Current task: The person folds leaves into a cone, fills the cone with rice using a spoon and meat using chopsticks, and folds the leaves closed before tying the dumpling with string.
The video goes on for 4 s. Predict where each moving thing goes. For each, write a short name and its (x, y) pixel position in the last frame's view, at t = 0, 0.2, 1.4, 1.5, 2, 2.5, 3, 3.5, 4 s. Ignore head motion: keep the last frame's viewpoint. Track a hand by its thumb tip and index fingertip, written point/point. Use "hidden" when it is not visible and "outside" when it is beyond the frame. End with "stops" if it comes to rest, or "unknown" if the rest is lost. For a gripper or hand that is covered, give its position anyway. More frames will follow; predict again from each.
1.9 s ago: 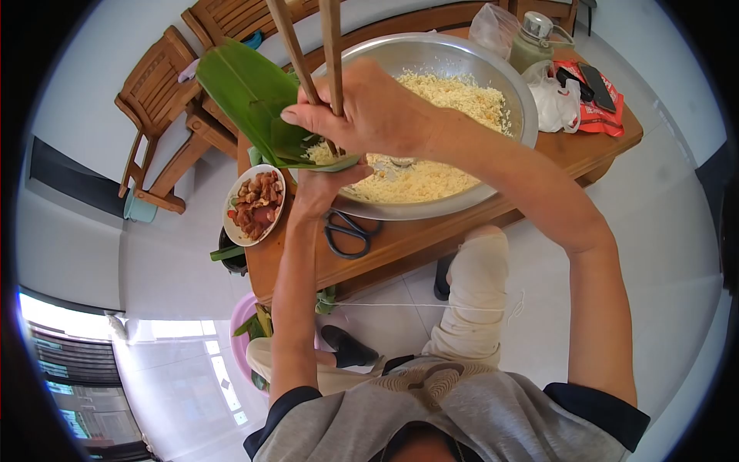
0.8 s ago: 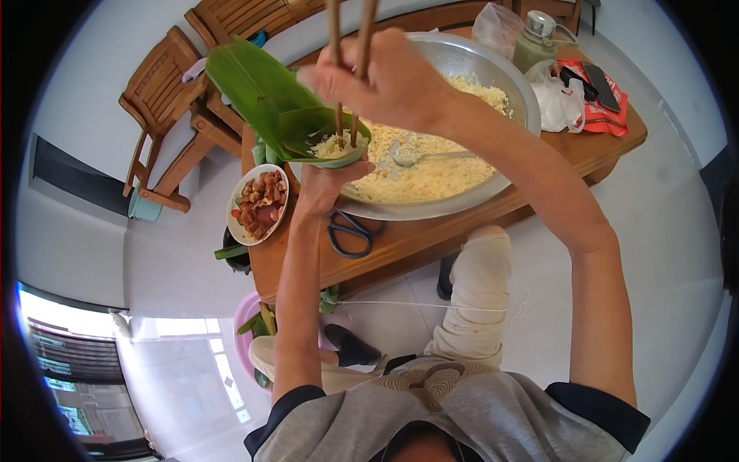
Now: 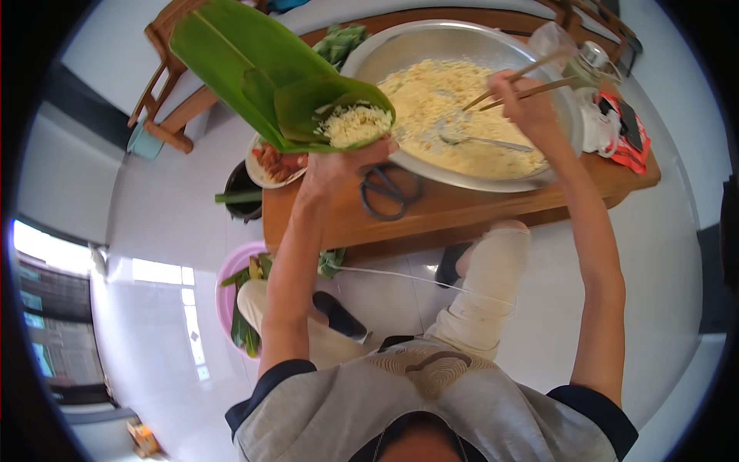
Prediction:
green bamboo leaf cone: (283, 92) (196, 137) (176, 189) (177, 188) (181, 189) (192, 181) (208, 177) (196, 181) (199, 179)
pair of wooden chopsticks: (517, 89) (524, 87) (295, 124) (294, 127) (300, 135) (306, 126) (220, 161) (300, 138) (311, 127)
reddish-brown meat chunk: hidden hidden hidden hidden (270, 169) (267, 167) (191, 200) (236, 187) (238, 186)
left hand: (393, 146)/(382, 127) (291, 152)/(281, 136) (235, 185)/(225, 180) (236, 185)/(225, 180) (238, 188)/(228, 181) (248, 191)/(241, 181) (260, 199)/(251, 178) (251, 195)/(243, 190) (254, 195)/(247, 185)
right hand: (496, 78)/(493, 88) (501, 75)/(496, 85) (272, 130)/(280, 137) (271, 134)/(280, 140) (272, 142)/(281, 141) (287, 123)/(293, 135) (206, 157)/(217, 164) (277, 143)/(288, 146) (292, 121)/(301, 135)

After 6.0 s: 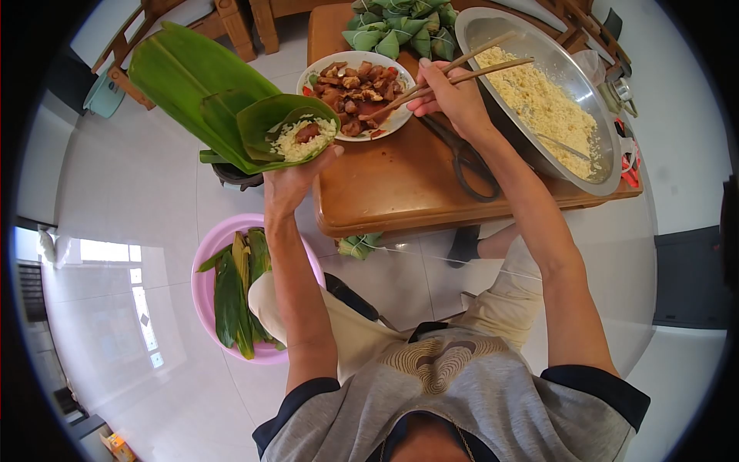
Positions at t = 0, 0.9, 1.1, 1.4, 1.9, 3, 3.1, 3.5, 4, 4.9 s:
pair of wooden chopsticks: (445, 77) (453, 83) (456, 90) (446, 93) (462, 91) (418, 91) (413, 89) (417, 96) (443, 144) (565, 86)
reddish-brown meat chunk: (307, 133) (305, 133) (307, 133) (307, 134) (314, 133) (316, 137) (310, 139) (313, 139) (308, 140) (329, 138)
small brown meat piece: hidden hidden hidden (367, 113) (371, 102) (298, 149) (289, 150) (289, 155) (277, 154) (310, 147)
left hand: (338, 149)/(322, 128) (336, 149)/(322, 128) (339, 150)/(322, 128) (338, 152)/(322, 129) (344, 149)/(329, 125) (353, 166)/(339, 133) (347, 165)/(333, 134) (344, 167)/(331, 138) (342, 168)/(328, 143) (370, 161)/(359, 139)
right hand: (426, 59)/(420, 81) (427, 71)/(421, 88) (418, 81)/(417, 92) (411, 84)/(409, 93) (435, 74)/(427, 84) (410, 59)/(396, 88) (416, 52)/(398, 83) (396, 73)/(388, 95) (367, 154)/(376, 146) (539, 71)/(540, 65)

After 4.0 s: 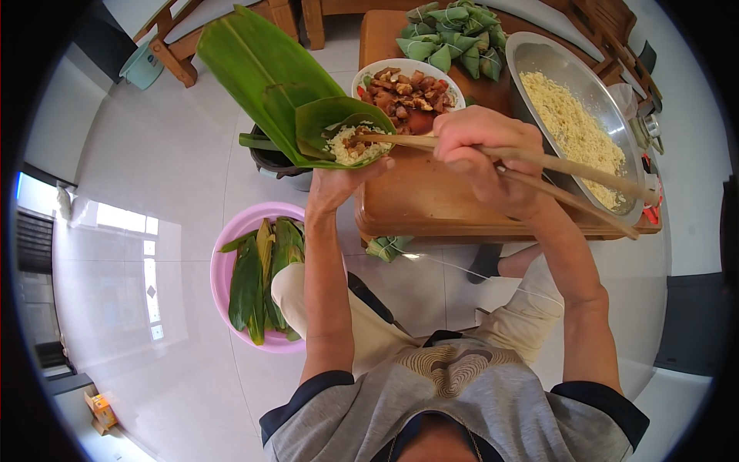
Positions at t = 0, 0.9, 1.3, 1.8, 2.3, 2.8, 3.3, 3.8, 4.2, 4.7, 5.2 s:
green bamboo leaf cone: (297, 104) (314, 99) (585, 93) (622, 128) (598, 78) (586, 99) (600, 108) (588, 100) (494, 52) (222, 99) (243, 90)
pair of wooden chopsticks: (497, 159) (601, 119) (535, 112) (543, 121) (550, 130) (550, 130) (550, 130) (550, 130) (550, 130) (550, 130) (562, 128)
metal spoon: (582, 168) (582, 168) (582, 168) (596, 161) (608, 155) (594, 151) (592, 179) (597, 172) (589, 178) stops
reddish-brown meat chunk: (363, 137) (393, 138) (593, 165) (621, 153) (602, 126) (590, 126) (593, 133) (595, 140) (530, 97) (310, 109) (315, 96)
small brown meat piece: (351, 143) (367, 144) (575, 157) (587, 137) (594, 122) (593, 127) (592, 132) (591, 137) (515, 97) (281, 123) (298, 110)
left hand: (392, 169)/(381, 143) (422, 166)/(415, 143) (595, 200)/(596, 181) (618, 183)/(621, 158) (603, 157)/(603, 142) (587, 154)/(585, 134) (600, 164)/(601, 144) (597, 169)/(594, 142) (546, 138)/(539, 110) (355, 127)/(338, 103) (351, 116)/(335, 101)
right hand: (437, 157)/(443, 152) (580, 103)/(582, 97) (562, 109)/(561, 107) (583, 164)/(584, 157) (617, 159)/(615, 160) (610, 155)/(609, 157) (599, 179)/(596, 178) (606, 176)/(603, 177) (613, 168)/(612, 168) (568, 158)/(565, 139) (568, 121)/(567, 117)

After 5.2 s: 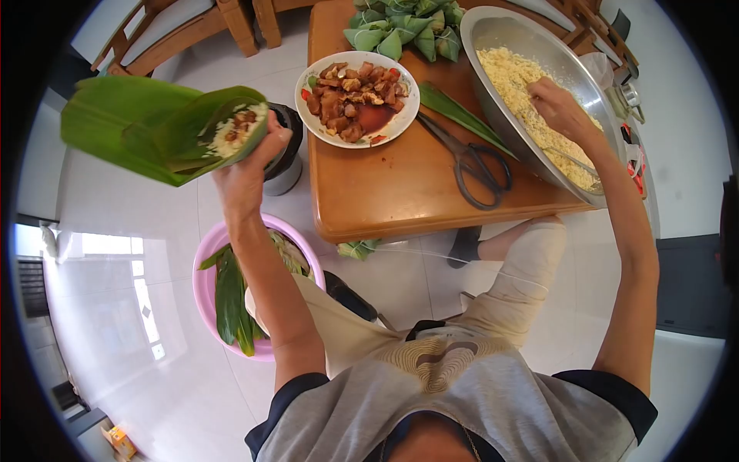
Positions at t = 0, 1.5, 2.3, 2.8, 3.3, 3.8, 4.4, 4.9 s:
green bamboo leaf cone: (171, 129) (207, 121) (216, 116) (225, 112) (245, 107) (240, 109) (178, 135) (544, 44)
pair of wooden chopsticks: (531, 106) (443, 85) (445, 104) (442, 104) (344, 114) (275, 135) (586, 58) (560, 116)
reddish-brown meat chunk: (245, 118) (279, 127) (290, 127) (296, 129) (313, 131) hidden hidden hidden
small brown meat piece: (232, 134) (265, 139) (275, 138) (282, 139) (300, 140) hidden hidden hidden
large dark red meat chunk: hidden (353, 120) (353, 120) (360, 122) (247, 132) (246, 158) (262, 135) (594, 134)
left hand: (286, 132)/(266, 119) (313, 145)/(298, 131) (320, 146)/(308, 132) (326, 148)/(312, 130) (336, 157)/(319, 127) (339, 163)/(326, 130) (309, 147)/(296, 130) (563, 165)/(566, 133)
right hand: (537, 98)/(535, 94) (422, 67)/(413, 88) (412, 92)/(408, 102) (408, 92)/(403, 100) (445, 79)/(422, 93) (407, 71)/(388, 104) (493, 63)/(489, 50) (503, 105)/(505, 100)

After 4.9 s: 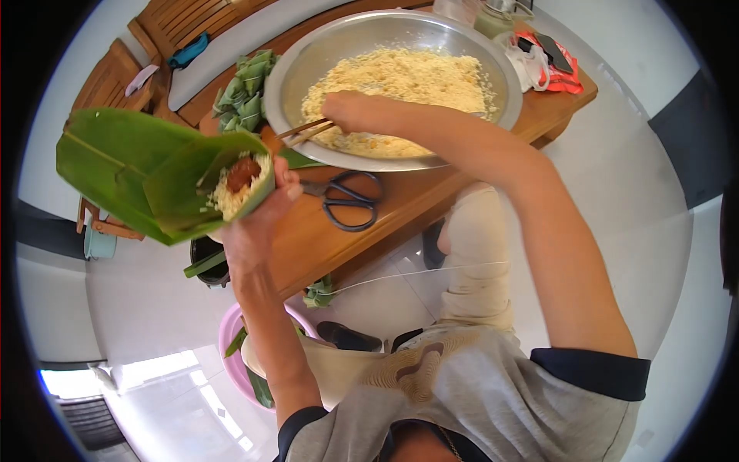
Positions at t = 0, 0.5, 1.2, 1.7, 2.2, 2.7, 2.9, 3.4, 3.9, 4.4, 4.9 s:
green bamboo leaf cone: (167, 177) (301, 51) (317, 59) (323, 54) (310, 50) (305, 53) stops
pair of wooden chopsticks: (321, 124) (306, 120) stops
metal spoon: (427, 122) (419, 124) (417, 135) (438, 83) (389, 54) (368, 46) (383, 38) (390, 70) (398, 66) (389, 70) (391, 72)
large dark red meat chunk: (242, 174) (374, 73) (377, 78) (381, 76) hidden hidden hidden hidden hidden hidden hidden
left hand: (300, 187)/(279, 164) (388, 104)/(376, 86) (391, 110)/(382, 94) (394, 109)/(384, 97) (389, 109)/(377, 92) (388, 111)/(376, 84) (391, 109)/(378, 90) (395, 107)/(382, 91) (392, 105)/(378, 93) (391, 111)/(380, 92) (387, 114)/(376, 91)
right hand: (341, 124)/(341, 117) (436, 113)/(432, 111) (427, 127)/(426, 129) (456, 73)/(461, 81) (419, 38)/(425, 47) (426, 49)/(407, 39) (429, 38)/(411, 35) (425, 70)/(412, 73) (435, 68)/(417, 72) (424, 67)/(411, 72) (426, 68)/(411, 72)

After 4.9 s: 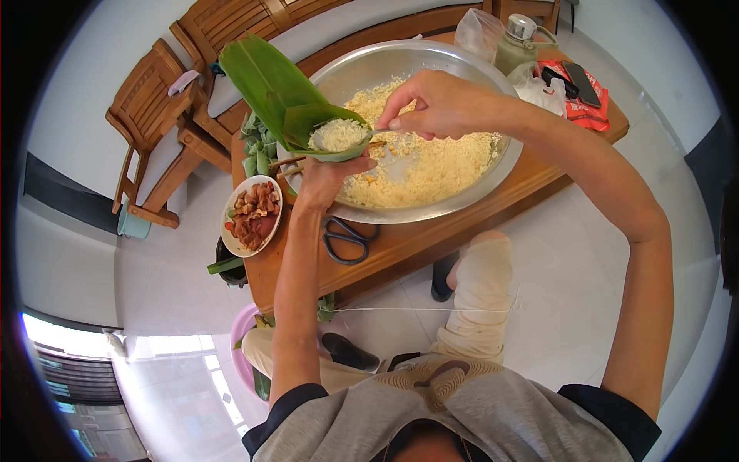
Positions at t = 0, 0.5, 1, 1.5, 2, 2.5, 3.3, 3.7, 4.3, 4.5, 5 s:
green bamboo leaf cone: (292, 107) (293, 107) (289, 112) (297, 113) (289, 109) (289, 109) (290, 108) (314, 108) (329, 103) (334, 97) (343, 91)
metal spoon: (359, 134) (353, 136) (434, 136) (426, 161) (356, 108) (355, 130) (407, 159) (423, 167) stops
left hand: (371, 165)/(362, 142) (372, 165)/(364, 142) (370, 163)/(363, 146) (372, 163)/(365, 144) (371, 162)/(362, 140) (372, 161)/(362, 141) (374, 167)/(364, 140) (325, 160)/(378, 145) (363, 137)/(382, 136) (382, 139)/(388, 132) (384, 143)/(391, 140)
right hand: (395, 127)/(386, 129) (384, 125)/(372, 124) (456, 123)/(448, 121) (445, 154)/(437, 154) (404, 98)/(391, 98) (395, 118)/(383, 118) (431, 159)/(422, 155) (376, 123)/(368, 121) (363, 126)/(373, 133) (354, 128)/(378, 129) (359, 120)/(356, 99)

